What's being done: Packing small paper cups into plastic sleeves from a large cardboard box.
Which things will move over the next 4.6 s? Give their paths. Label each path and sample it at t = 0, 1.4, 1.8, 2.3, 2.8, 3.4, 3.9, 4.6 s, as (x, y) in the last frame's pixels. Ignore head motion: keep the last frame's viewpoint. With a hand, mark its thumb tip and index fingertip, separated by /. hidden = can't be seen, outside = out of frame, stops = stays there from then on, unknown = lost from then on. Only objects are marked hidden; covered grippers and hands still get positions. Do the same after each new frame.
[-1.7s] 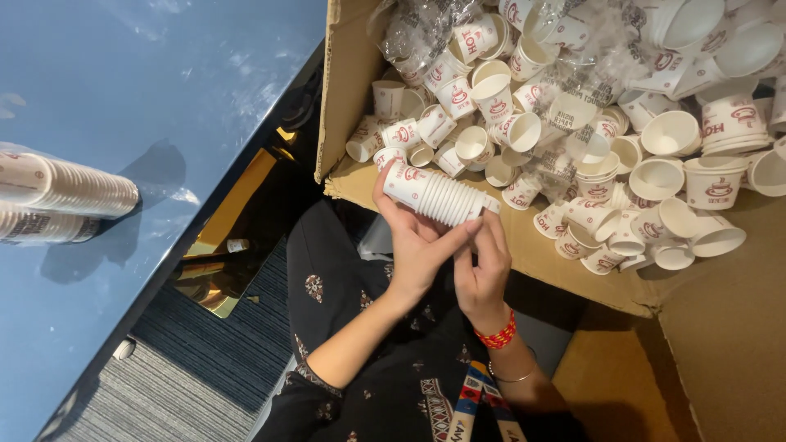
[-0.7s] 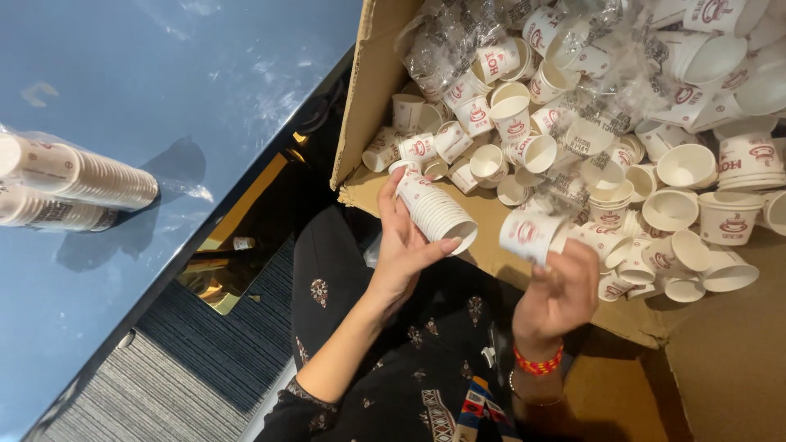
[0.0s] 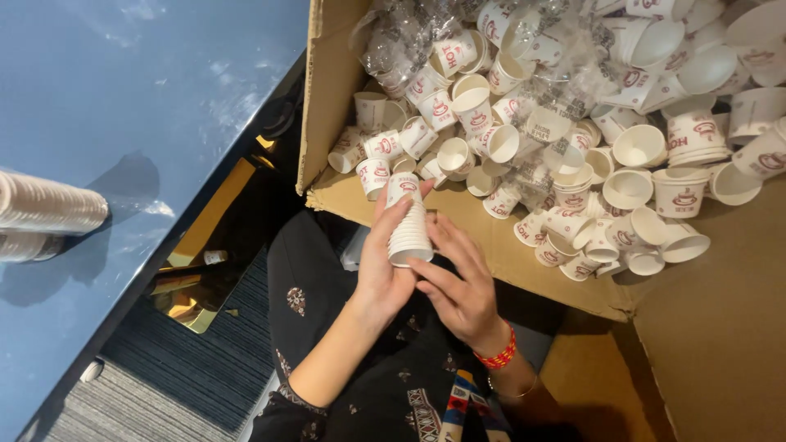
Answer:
stack of nested paper cups: (407, 221) (419, 257) (435, 262) (441, 273) (434, 255) (434, 263) (437, 255) (444, 268)
small white paper cup: (533, 227) (533, 216) (549, 198) (473, 235) hidden hidden hidden hidden
small white paper cup: (501, 199) (501, 199) (501, 199) (503, 205) (505, 209) (448, 236) hidden hidden
small white paper cup: hidden hidden hidden (549, 226) (549, 226) (549, 226) (537, 221) (496, 227)
left hand: (404, 204)/(397, 171) (430, 244)/(440, 201) (448, 252)/(461, 209) (460, 259)/(464, 209) (438, 242)/(451, 224) (453, 250)/(449, 222) (431, 229)/(452, 219) (450, 249)/(460, 226)
right hand: (418, 279)/(421, 259) (555, 210)/(549, 186) (543, 199)/(584, 175) (488, 230)/(479, 216) (477, 216)/(493, 209) (463, 252)/(446, 217) (534, 237)/(543, 231) (475, 261)/(491, 209)

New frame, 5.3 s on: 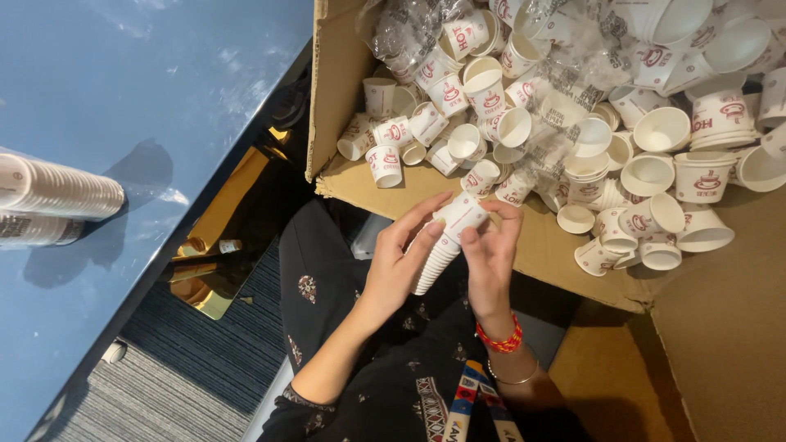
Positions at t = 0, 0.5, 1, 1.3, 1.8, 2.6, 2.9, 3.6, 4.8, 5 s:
stack of nested paper cups: (442, 252) (429, 241) (438, 248) (444, 251) (437, 251) (483, 211) (496, 202) (490, 197) (487, 203) (488, 203)
small white paper cup: (516, 187) (516, 188) (515, 191) (508, 196) (455, 207) hidden hidden hidden hidden hidden
small white paper cup: (384, 166) (384, 166) (384, 166) (384, 166) (384, 166) (385, 170) (411, 174) (497, 184) hidden hidden
small white paper cup: (392, 133) (392, 133) (392, 133) (392, 133) (392, 133) (392, 133) (392, 133) (392, 133) (433, 136) (437, 139)
left hand: (441, 228)/(448, 197) (431, 225)/(440, 205) (443, 234)/(447, 213) (451, 239)/(452, 211) (431, 226)/(425, 183) (389, 185)/(413, 156) (389, 172)/(408, 150) (500, 212)/(473, 130) (457, 156)/(432, 119) (457, 158)/(437, 117)
right hand: (471, 228)/(490, 199) (504, 204)/(528, 184) (501, 209)/(515, 174) (513, 204)/(531, 169) (438, 236)/(472, 184) (473, 215)/(534, 158) (482, 209)/(550, 159) (463, 217)/(556, 170) (463, 218)/(516, 170) (464, 218)/(515, 170)

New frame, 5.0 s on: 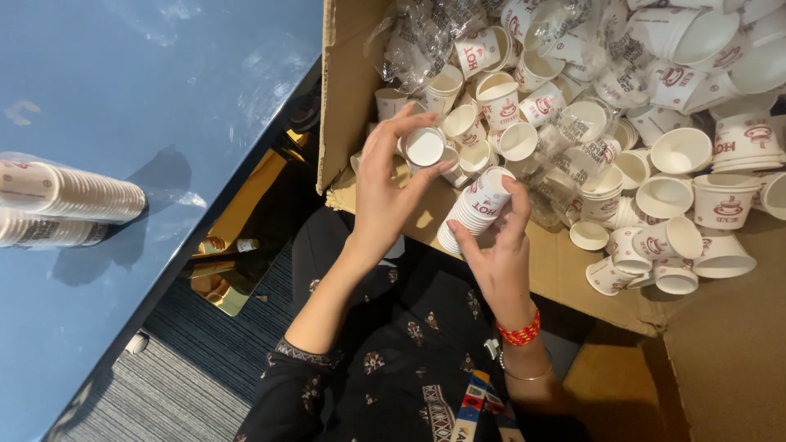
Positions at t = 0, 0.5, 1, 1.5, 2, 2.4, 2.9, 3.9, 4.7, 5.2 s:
stack of nested paper cups: (475, 210) (485, 207) (456, 206) (303, 237) (153, 260) (45, 220) (16, 214) (16, 214) (107, 214) (112, 215)
small white paper cup: (424, 147) (494, 172) hidden hidden hidden hidden hidden hidden hidden hidden
small white paper cup: hidden hidden hidden hidden hidden hidden hidden (401, 187) (104, 135) (81, 215)
left hand: (447, 165)/(426, 126) (509, 190)/(500, 137) (479, 238)/(462, 157) (311, 240)/(312, 208) (157, 287)/(171, 257) (111, 266)/(91, 262) (119, 263)/(96, 262) (140, 227)/(62, 226) (157, 220)/(90, 214) (161, 226)/(90, 214)
right hand: (456, 224)/(505, 177) (454, 229)/(515, 180) (442, 234)/(507, 173) (332, 243)/(351, 175) (211, 286)/(204, 204) (132, 231)/(80, 179) (145, 243)/(108, 165) (411, 174)/(389, 156) (105, 133)/(91, 87) (104, 239)/(44, 194)

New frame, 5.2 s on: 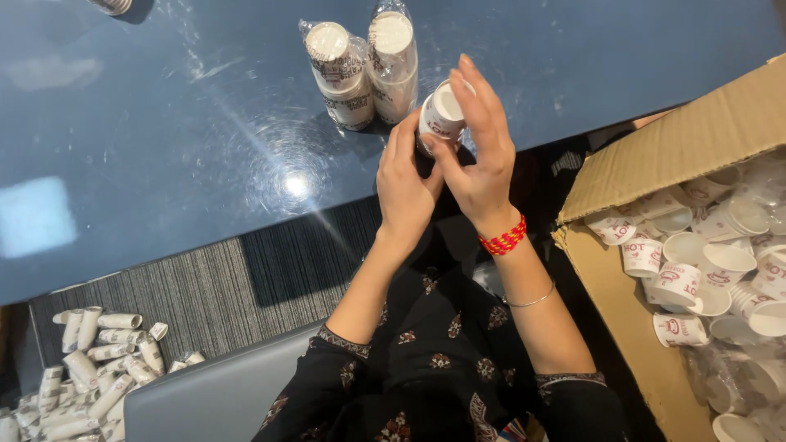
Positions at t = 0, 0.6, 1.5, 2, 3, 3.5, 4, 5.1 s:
stack of nested paper cups: (442, 120) (436, 106) (436, 106) (436, 106) (436, 106) (436, 106) (436, 106) (475, 195)
clear plastic sleeve: hidden hidden (488, 322) (604, 254) (468, 151) (443, 103) (455, 79) (464, 209)
left hand: (449, 151)/(422, 106) (463, 248)/(457, 216) (461, 270)/(483, 223) (464, 235)/(465, 220) (408, 85)/(403, 87) (390, 91)/(392, 94) (399, 107)/(393, 115) (458, 174)/(459, 172)
right hand: (426, 135)/(456, 81) (643, 265)/(664, 241) (508, 299)/(508, 300) (524, 192)/(504, 193) (455, 54)/(451, 64) (459, 60)/(453, 59) (448, 99)/(440, 86) (490, 199)/(503, 194)

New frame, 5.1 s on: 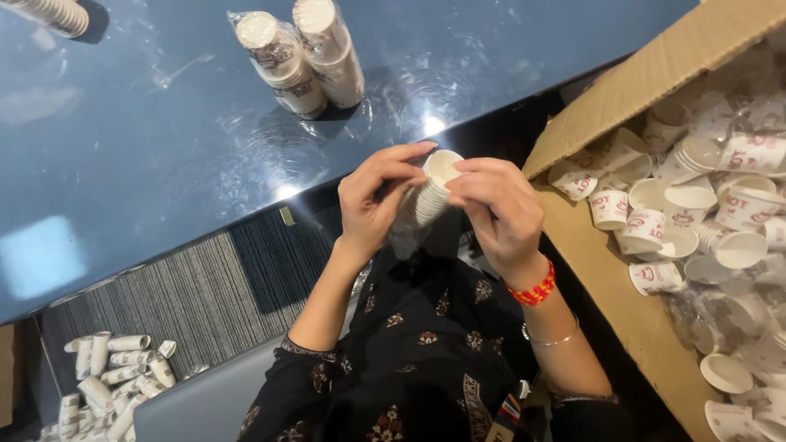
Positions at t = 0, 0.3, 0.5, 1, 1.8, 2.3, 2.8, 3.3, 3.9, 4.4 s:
stack of nested paper cups: (432, 190) (518, 234) (565, 281) (532, 278) (544, 281) (522, 287) (518, 292) (475, 210) (250, 95) (290, 109)
clear plastic sleeve: (424, 206) (514, 240) (563, 284) (544, 278) (550, 282) (523, 287) (520, 295) (473, 207) (250, 95) (290, 109)
left hand: (414, 172)/(414, 170) (486, 243)/(466, 172) (500, 294)/(482, 196) (532, 311)/(527, 232) (553, 290)/(563, 260) (547, 314)/(563, 282) (549, 336)/(565, 265) (501, 220)/(500, 211) (294, 121)/(227, 93) (361, 213)/(330, 197)
right hand: (447, 192)/(457, 187) (518, 244)/(531, 241) (566, 293)/(591, 293) (535, 311)/(555, 305) (560, 330)/(587, 325) (534, 310)/(540, 307) (577, 270)/(556, 254) (495, 275)/(506, 266) (528, 290)/(544, 281) (687, 306)/(717, 293)

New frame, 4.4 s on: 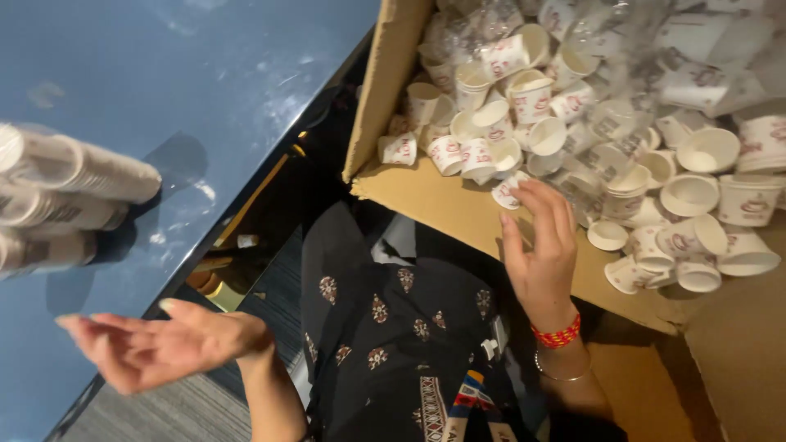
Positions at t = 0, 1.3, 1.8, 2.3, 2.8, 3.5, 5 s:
large cardboard box of cups: (596, 166) (602, 131) (597, 152) (604, 134) (611, 148) (588, 140) (588, 140)
left hand: (173, 310)/(102, 328) (414, 253)/(423, 244) (405, 204)/(417, 187) (413, 217)/(425, 203) (426, 215)/(431, 198) (453, 233)/(454, 209) (452, 177)/(436, 138)
right hand: (509, 214)/(519, 192) (538, 268)/(499, 223) (566, 289)/(522, 237) (535, 235)/(534, 199) (541, 228)/(539, 205) (529, 147)/(549, 96) (549, 187)/(569, 157)

